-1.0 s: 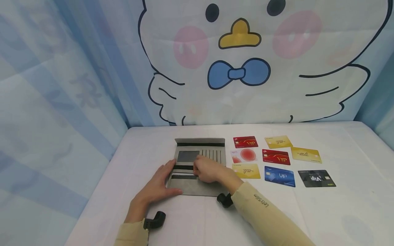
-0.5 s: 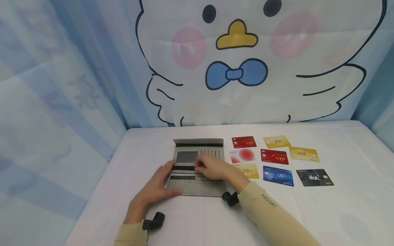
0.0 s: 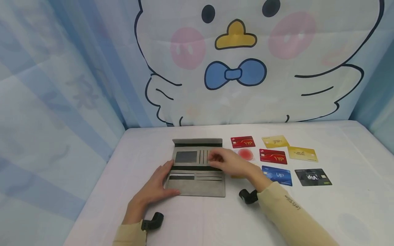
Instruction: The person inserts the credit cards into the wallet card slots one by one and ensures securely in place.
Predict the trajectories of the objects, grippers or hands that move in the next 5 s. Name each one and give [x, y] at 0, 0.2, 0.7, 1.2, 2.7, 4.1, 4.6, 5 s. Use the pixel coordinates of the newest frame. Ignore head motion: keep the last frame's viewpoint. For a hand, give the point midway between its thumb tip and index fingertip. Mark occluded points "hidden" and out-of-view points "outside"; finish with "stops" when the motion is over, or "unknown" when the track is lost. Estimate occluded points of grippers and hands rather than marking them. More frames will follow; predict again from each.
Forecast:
yellow VIP card: [244, 172] [244, 172] [244, 172] [244, 171] [216, 162] [183, 163] [183, 166] [182, 167]
right hand: [210, 163] [217, 161] [233, 162] [242, 166] [220, 155] [189, 157] [186, 160] [186, 160]

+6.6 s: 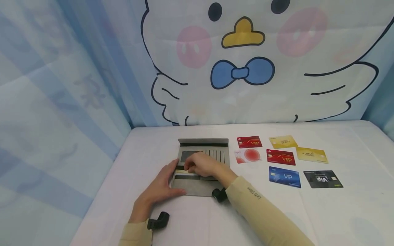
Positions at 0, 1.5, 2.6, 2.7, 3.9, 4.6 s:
right hand: [188, 170] [189, 169] [208, 155] [211, 155] [268, 165] [280, 175]

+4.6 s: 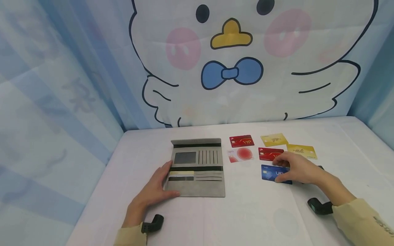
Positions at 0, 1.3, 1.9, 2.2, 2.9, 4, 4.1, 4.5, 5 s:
blue VIP card: [276, 174] [266, 176] [246, 167] [237, 165] [211, 169] [208, 173] [209, 173] stops
right hand: [272, 172] [264, 168] [245, 160] [237, 157] [211, 161] [208, 167] [208, 168] [208, 170] [208, 173]

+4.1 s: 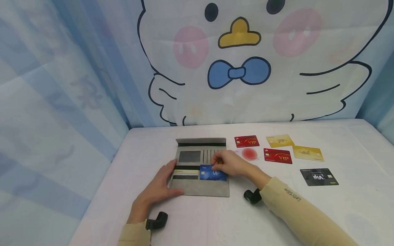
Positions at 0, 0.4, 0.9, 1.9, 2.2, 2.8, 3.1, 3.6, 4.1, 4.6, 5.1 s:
right hand: [213, 167] [212, 170] [212, 172] [213, 176] [213, 177] [214, 177] [214, 177] [218, 167] [230, 156] [239, 152] [242, 152]

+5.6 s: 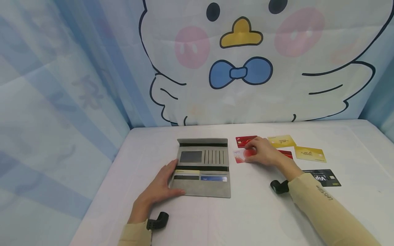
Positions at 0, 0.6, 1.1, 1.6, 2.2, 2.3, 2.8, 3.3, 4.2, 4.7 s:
white card with red circles: [246, 156] [247, 156] [248, 156] [246, 156] [239, 155] [238, 155] [225, 160] [219, 163] [215, 167] [215, 168]
right hand: [245, 154] [247, 153] [247, 151] [245, 150] [237, 149] [236, 150] [224, 153] [218, 157] [214, 160] [214, 161]

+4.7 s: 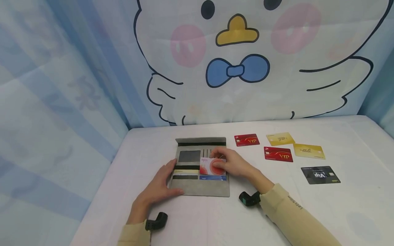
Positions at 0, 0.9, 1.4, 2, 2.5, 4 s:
right hand: [212, 161] [213, 163] [212, 163] [212, 165] [211, 168] [213, 170]

